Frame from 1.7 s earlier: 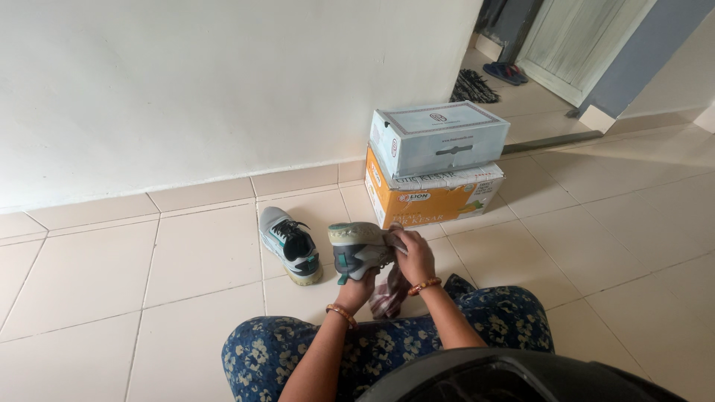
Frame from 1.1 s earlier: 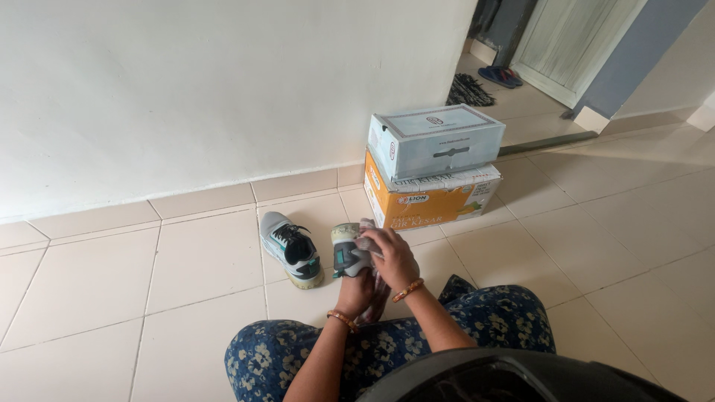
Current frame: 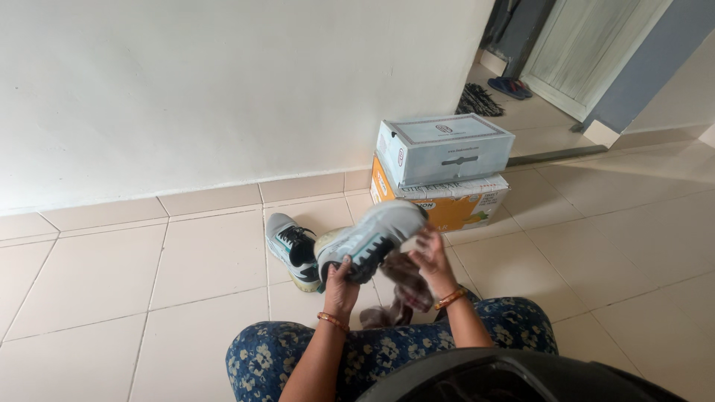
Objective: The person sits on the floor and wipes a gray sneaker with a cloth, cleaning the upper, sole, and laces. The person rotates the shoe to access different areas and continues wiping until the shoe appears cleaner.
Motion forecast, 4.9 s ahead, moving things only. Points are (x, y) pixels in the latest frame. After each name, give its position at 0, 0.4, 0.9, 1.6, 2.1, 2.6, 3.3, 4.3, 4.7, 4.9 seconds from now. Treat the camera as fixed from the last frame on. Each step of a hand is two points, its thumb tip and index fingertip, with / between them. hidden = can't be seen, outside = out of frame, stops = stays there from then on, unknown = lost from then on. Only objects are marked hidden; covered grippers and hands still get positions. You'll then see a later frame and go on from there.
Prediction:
gray sneaker with black laces: (370, 240) (378, 271) (384, 268) (395, 255) (393, 257) (400, 255) (371, 238) (361, 263) (369, 268) (372, 271)
checkered cloth: (404, 286) (401, 304) (401, 304) (401, 304) (401, 304) (401, 304) (401, 304) (408, 262) (410, 279) (397, 268)
left hand: (346, 257)/(346, 247) (354, 266)/(351, 264) (360, 269)/(359, 265) (397, 287)/(397, 278) (389, 281)/(385, 276) (391, 282)/(390, 276) (348, 261)/(364, 250) (376, 284)/(374, 283) (381, 295)/(383, 282) (386, 298)/(390, 287)
right hand: (410, 254)/(422, 221) (408, 262)/(420, 251) (415, 262)/(424, 252) (445, 265)/(431, 258) (446, 256)/(452, 242) (445, 246)/(462, 225) (411, 252)/(416, 243) (370, 271)/(373, 262) (411, 251)/(413, 238) (389, 263)/(391, 249)

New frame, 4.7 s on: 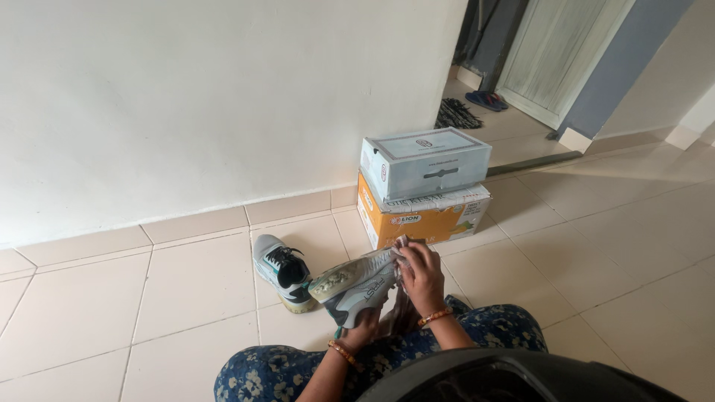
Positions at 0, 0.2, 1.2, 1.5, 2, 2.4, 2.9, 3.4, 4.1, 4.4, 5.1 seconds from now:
gray sneaker with black laces: (362, 285) (365, 287) (373, 286) (373, 297) (364, 299) (377, 301) (366, 280) (345, 258) (347, 255) (333, 253) (354, 262)
checkered cloth: (400, 293) (386, 282) (357, 305) (406, 306) (385, 303) (403, 300) (421, 308) (408, 302) (416, 303) (438, 295) (397, 307)
left hand: (376, 312)/(376, 298) (380, 314)/(384, 303) (364, 311)/(373, 298) (386, 324)/(389, 318) (385, 322)/(384, 309) (403, 324)/(401, 313) (392, 305)/(380, 288) (386, 307)/(384, 296) (376, 320)/(377, 312) (365, 312)/(368, 307) (384, 315)/(386, 301)
right hand: (401, 264)/(403, 251) (380, 278)/(382, 264) (363, 310)/(360, 293) (409, 279)/(410, 266) (385, 286)/(389, 273) (395, 290)/(391, 267) (421, 286)/(422, 266) (408, 304)/(406, 284) (418, 290)/(417, 276) (439, 280)/(446, 263) (392, 305)/(385, 290)

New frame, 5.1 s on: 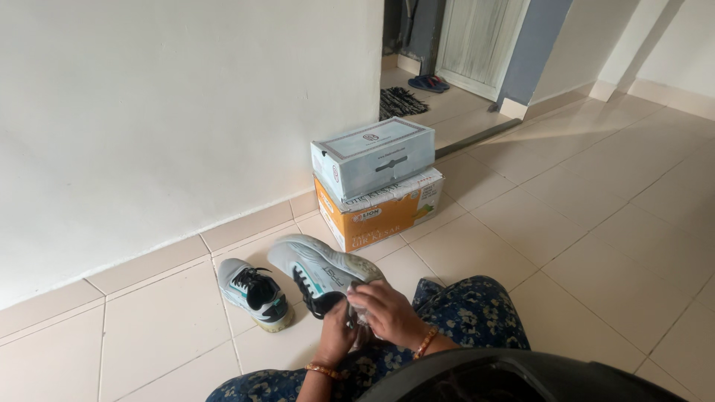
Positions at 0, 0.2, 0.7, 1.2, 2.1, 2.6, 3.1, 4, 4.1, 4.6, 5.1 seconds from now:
gray sneaker with black laces: (321, 271) (334, 268) (322, 275) (314, 286) (334, 297) (331, 302) (321, 297) (357, 309) (355, 311) (359, 317) (354, 294)
checkered cloth: (359, 314) (379, 311) (362, 315) (356, 300) (357, 283) (347, 287) (358, 316) (412, 239) (407, 253) (371, 277) (368, 245)
left hand: (359, 317)/(358, 303) (364, 332)/(368, 316) (360, 318)/(360, 306) (350, 305)/(349, 297) (326, 296)/(329, 288) (313, 289)/(323, 286) (331, 305)/(318, 303) (340, 302)/(348, 300) (342, 302)/(349, 301) (348, 296)/(364, 304) (331, 292)/(351, 285)
right hand: (362, 307)/(352, 295) (361, 274)/(356, 260) (365, 307)/(362, 293) (359, 296)/(357, 283) (359, 310)/(361, 285) (344, 299)/(343, 281) (378, 333)/(365, 328) (420, 242)/(428, 228) (416, 242)/(426, 229) (364, 287)/(367, 277) (368, 256)/(370, 244)

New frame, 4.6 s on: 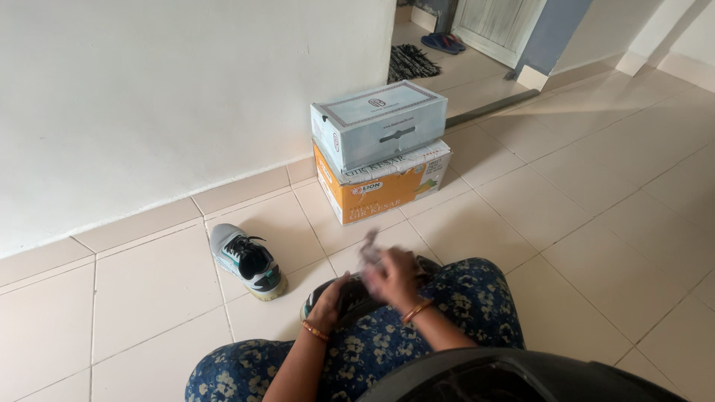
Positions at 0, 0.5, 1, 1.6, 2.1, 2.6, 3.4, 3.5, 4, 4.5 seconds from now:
gray sneaker with black laces: (357, 295) (354, 272) (339, 250) (322, 259) (316, 261) (310, 262) (334, 263) (335, 263) (336, 249) (340, 271)
checkered cloth: (373, 257) (372, 224) (337, 274) (342, 256) (338, 255) (331, 246) (360, 250) (365, 241) (331, 292) (365, 270)
left hand: (348, 273)/(363, 281) (330, 270)/(351, 263) (306, 270)/(329, 261) (296, 271)/(315, 262) (274, 274)/(310, 254) (272, 274)/(305, 260) (301, 268)/(333, 257) (306, 269)/(333, 258) (302, 265)/(334, 260) (356, 295)/(357, 287)
right hand: (365, 267)/(369, 257) (371, 235)/(374, 223) (346, 288)/(344, 271) (339, 272)/(342, 249) (342, 276)/(341, 258) (336, 263)/(330, 235) (356, 252)/(356, 235) (363, 237)/(362, 218) (332, 304)/(326, 292) (371, 243)/(364, 225)

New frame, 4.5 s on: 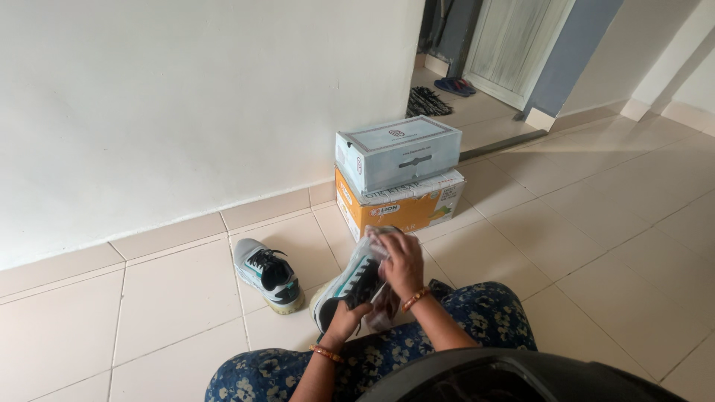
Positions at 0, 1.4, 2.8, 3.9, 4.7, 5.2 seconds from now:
gray sneaker with black laces: (354, 283) (344, 293) (342, 294) (347, 294) (364, 293) (364, 270)
checkered cloth: (380, 279) (385, 287) (381, 288) (356, 290) (397, 310) (397, 310)
left hand: (369, 306)/(369, 299) (371, 311)/(374, 288) (369, 309)/(371, 286) (377, 315)/(379, 294) (369, 315)/(366, 305) (351, 283)/(331, 262)
right hand: (386, 255)/(381, 236) (394, 268)/(382, 257) (384, 276)/(374, 265) (368, 297)/(352, 294) (397, 272)/(411, 247) (408, 267)/(404, 273)

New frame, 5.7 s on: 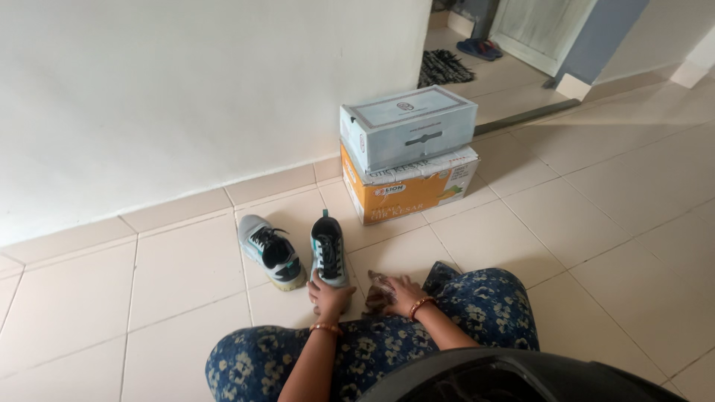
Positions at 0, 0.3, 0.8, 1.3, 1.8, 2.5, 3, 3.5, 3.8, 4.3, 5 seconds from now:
gray sneaker with black laces: (328, 257) (348, 258) (351, 255) (357, 253) (358, 256) (357, 250) (354, 248) (362, 259) (362, 262) (359, 262) (368, 271)
checkered cloth: (381, 294) (390, 255) (367, 247) (364, 265) (368, 290) (362, 275) (366, 244) (376, 289) (383, 262) (408, 283) (408, 283)
left hand: (355, 289)/(314, 271) (363, 296)/(333, 263) (357, 290)/(340, 261) (359, 287)/(346, 267) (359, 286)/(346, 265) (355, 287)/(348, 266) (366, 290)/(360, 263) (354, 279)/(347, 254) (358, 278)/(351, 254) (357, 272)/(348, 266) (359, 266)/(355, 264)
right hand: (386, 310)/(388, 278) (392, 247)/(399, 232) (363, 254)/(368, 240) (371, 284)/(366, 265) (385, 302)/(375, 298) (377, 301)/(364, 288) (367, 260)/(366, 228) (393, 297)/(379, 281) (377, 267)/(380, 243) (389, 272)/(380, 249) (386, 263)/(387, 264)

